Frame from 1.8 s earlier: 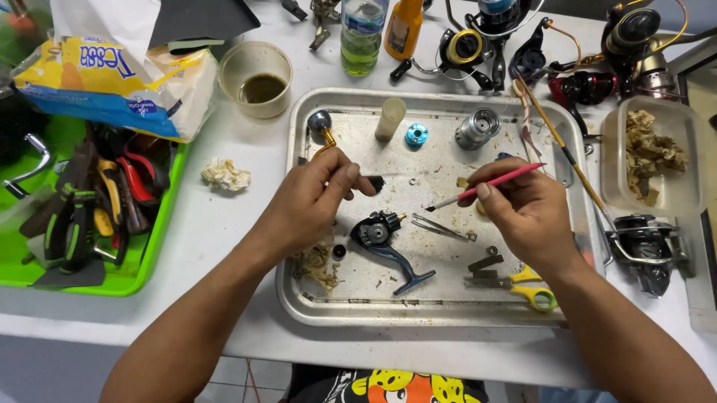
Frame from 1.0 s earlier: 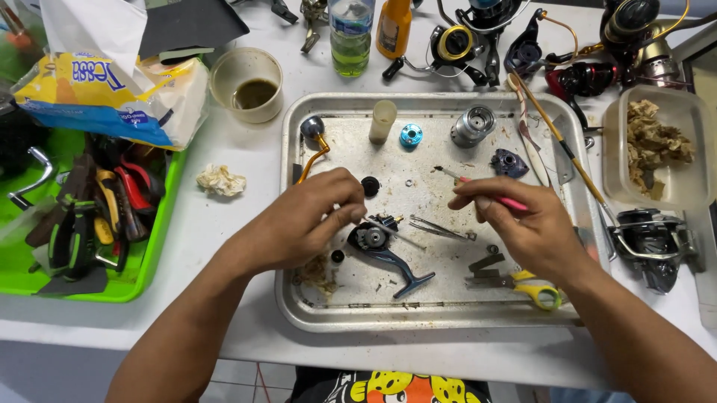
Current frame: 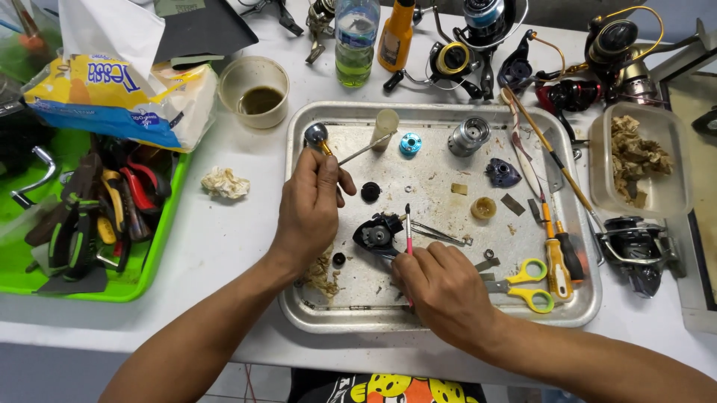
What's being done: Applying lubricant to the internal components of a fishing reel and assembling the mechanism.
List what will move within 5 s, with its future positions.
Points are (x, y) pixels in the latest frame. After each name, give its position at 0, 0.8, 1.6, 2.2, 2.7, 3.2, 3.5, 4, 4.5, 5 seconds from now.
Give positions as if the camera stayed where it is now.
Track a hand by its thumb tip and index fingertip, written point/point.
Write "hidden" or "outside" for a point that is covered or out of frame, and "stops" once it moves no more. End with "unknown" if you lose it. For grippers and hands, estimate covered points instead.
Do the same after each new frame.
pink-handled small brush: (409, 249) (445, 252) (488, 240) (481, 261) (481, 262) (477, 256) (488, 254) (476, 218) (499, 199) (517, 223)
dark blue fishing reel body: (380, 237) (368, 235) (374, 259) (371, 261) (374, 260) (373, 260) (372, 257) (329, 200) (324, 201) (353, 228)
thin metal reel shaft: (363, 150) (398, 174) (428, 208) (427, 209) (427, 212) (427, 212) (425, 208) (349, 124) (343, 120) (379, 163)
left hand: (334, 159)/(335, 179) (370, 176)/(372, 196) (392, 202)/(388, 221) (393, 202)/(388, 222) (396, 203)/(389, 224) (395, 204)/(389, 223) (393, 201)/(388, 221) (318, 136)/(326, 158) (308, 137)/(318, 157) (350, 167)/(351, 188)
right hand: (404, 260)/(405, 266) (427, 278)/(425, 265) (501, 242)/(472, 243) (489, 274)/(466, 263) (486, 273)/(464, 264) (484, 264)/(462, 256) (495, 263)/(473, 255) (476, 236)/(454, 223) (501, 221)/(509, 182) (512, 232)/(520, 226)

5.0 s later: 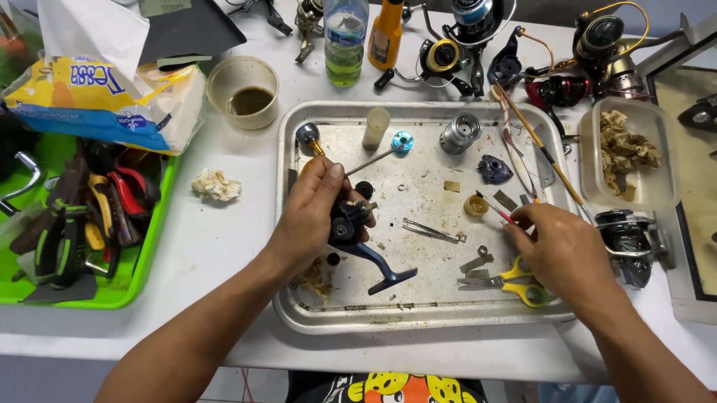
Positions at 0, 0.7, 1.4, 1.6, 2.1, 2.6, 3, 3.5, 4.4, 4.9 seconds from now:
dark blue fishing reel body: (346, 228) (356, 237) (380, 263) (378, 261) (370, 258) (363, 247) (364, 250) (369, 243) (373, 251) (369, 251)
thin metal reel shaft: (371, 162) (389, 171) (421, 188) (420, 188) (461, 186) (437, 226) (432, 231) (431, 204) (404, 254) (434, 218)
left hand: (342, 167)/(344, 188) (355, 178)/(357, 197) (382, 201)/(393, 218) (377, 195)/(387, 212) (361, 191)/(381, 209) (360, 189)/(371, 208) (366, 199)/(388, 228) (374, 210)/(383, 213) (379, 212)/(385, 228) (374, 211)/(384, 228)
right hand: (505, 229)/(513, 222) (508, 238)/(522, 236) (409, 220)/(403, 200) (389, 213)/(383, 199) (445, 213)/(442, 203) (472, 233)/(464, 226) (468, 238)/(462, 230) (462, 227)/(453, 223) (432, 255)/(425, 248) (464, 218)/(458, 216)

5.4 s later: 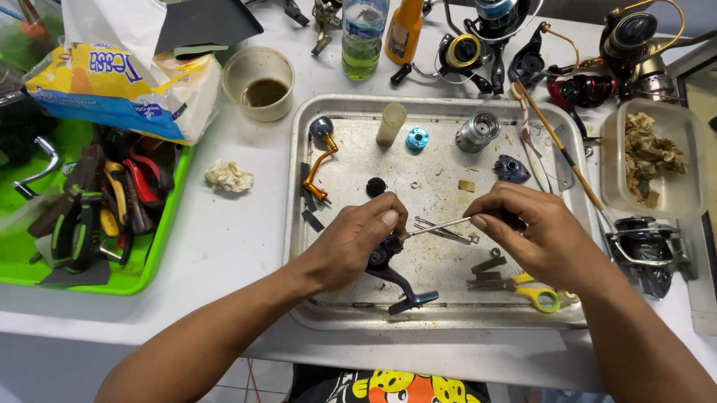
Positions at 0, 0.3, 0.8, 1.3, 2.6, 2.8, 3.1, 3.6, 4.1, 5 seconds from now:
dark blue fishing reel body: (382, 255) (383, 258) (382, 260) (386, 263) (393, 264) stops
thin metal reel shaft: (440, 226) (436, 230) (436, 232) (429, 236) (427, 240) (426, 239) (426, 239) (427, 237) (430, 228) (429, 232)
right hand: (477, 224)/(469, 218) (468, 229)/(458, 220) (468, 220)/(472, 236) (451, 224)/(451, 235) (441, 228)/(445, 251) (439, 229)/(440, 248) (439, 229)/(436, 245) (437, 230)/(431, 236) (445, 214)/(436, 227) (443, 212)/(443, 242)

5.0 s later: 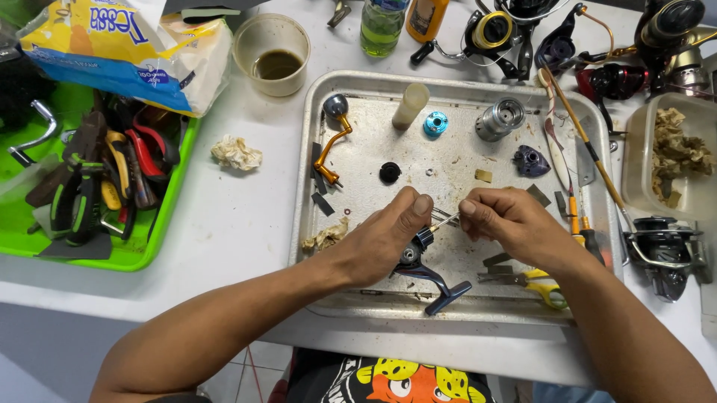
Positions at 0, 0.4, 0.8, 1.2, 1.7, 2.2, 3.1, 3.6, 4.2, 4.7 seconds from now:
dark blue fishing reel body: (411, 254) (412, 256) (407, 221) (405, 219) stops
thin metal reel shaft: (445, 221) (445, 223) (428, 167) (420, 164) (424, 167) (425, 168) (426, 167) (426, 171) stops
left hand: (424, 199)/(423, 230) (424, 194)/(427, 226) (399, 173)/(406, 192) (401, 178)/(402, 193) (407, 181)/(403, 195) (407, 182)/(404, 197) (395, 169)/(409, 197) (395, 168)/(408, 200) (393, 167)/(411, 199) (396, 166)/(415, 199)
right hand: (462, 201)/(458, 232) (457, 205)/(455, 230) (430, 240)/(465, 239) (400, 235)/(434, 240) (404, 235)/(430, 246) (402, 240)/(429, 247) (395, 235)/(410, 238) (399, 233)/(405, 239) (400, 235)/(399, 231) (410, 234)/(405, 234)

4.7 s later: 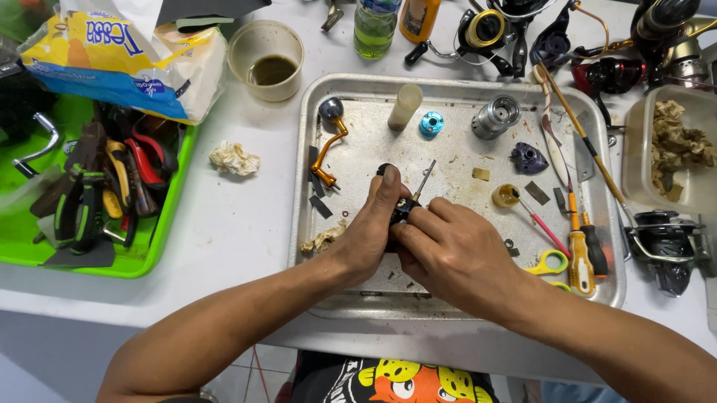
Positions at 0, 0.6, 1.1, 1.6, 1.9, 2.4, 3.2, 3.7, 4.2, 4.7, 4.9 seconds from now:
dark blue fishing reel body: (402, 216) (417, 237) (417, 237) (416, 237) (418, 230) (410, 226) (427, 204) (421, 207) stops
thin metal reel shaft: (426, 177) (445, 178) (440, 183) (437, 185) (439, 179) (436, 176) (465, 150) (458, 154) stops
left hand: (391, 169)/(412, 201) (399, 194)/(419, 204) (404, 192)/(421, 199) (405, 192)/(420, 200) (427, 242)/(419, 205) (405, 223)/(406, 191) (399, 234)/(423, 173) (398, 229)/(426, 181) stops
right hand: (408, 236)/(403, 236) (474, 170)/(473, 158) (463, 158)/(442, 170) (458, 164)/(442, 179) (464, 161)/(448, 177) (455, 175)/(431, 161) (488, 175)/(500, 121) (479, 179)/(480, 130) (476, 180)/(476, 129) stops

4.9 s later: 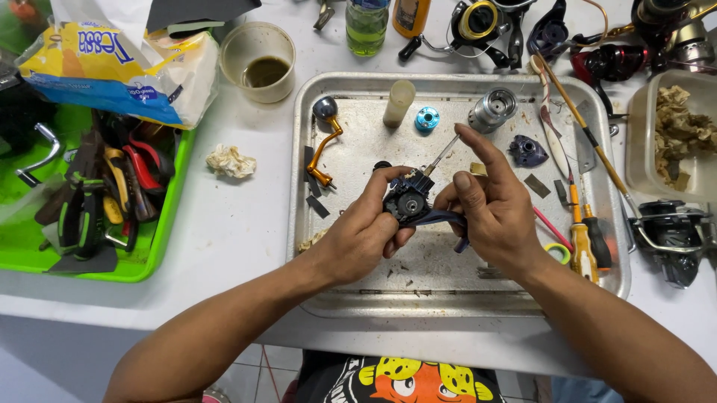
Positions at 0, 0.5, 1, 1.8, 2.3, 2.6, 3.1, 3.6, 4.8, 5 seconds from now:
dark blue fishing reel body: (410, 203) (411, 201) (398, 216) (325, 142) (322, 142) (315, 141) (324, 141) (319, 142) (319, 142) (314, 138)
thin metal reel shaft: (444, 152) (443, 147) (415, 161) (304, 74) (302, 74) (295, 73) (303, 75) (293, 76) (296, 76) (288, 73)
left hand: (391, 225)/(418, 178) (393, 228)/(420, 173) (385, 164)/(430, 195) (267, 98)/(347, 108) (261, 96)/(345, 110) (255, 97)/(341, 105) (265, 97)/(344, 111) (261, 98)/(336, 111) (262, 96)/(338, 114) (254, 92)/(332, 110)
right hand: (463, 177)/(461, 127) (474, 170)/(481, 115) (458, 174)/(452, 124) (341, 258)/(334, 229) (329, 240)/(334, 246) (407, 240)/(396, 223) (451, 260)/(447, 250) (465, 254)/(454, 240) (428, 288)/(430, 277) (426, 279)/(426, 269)

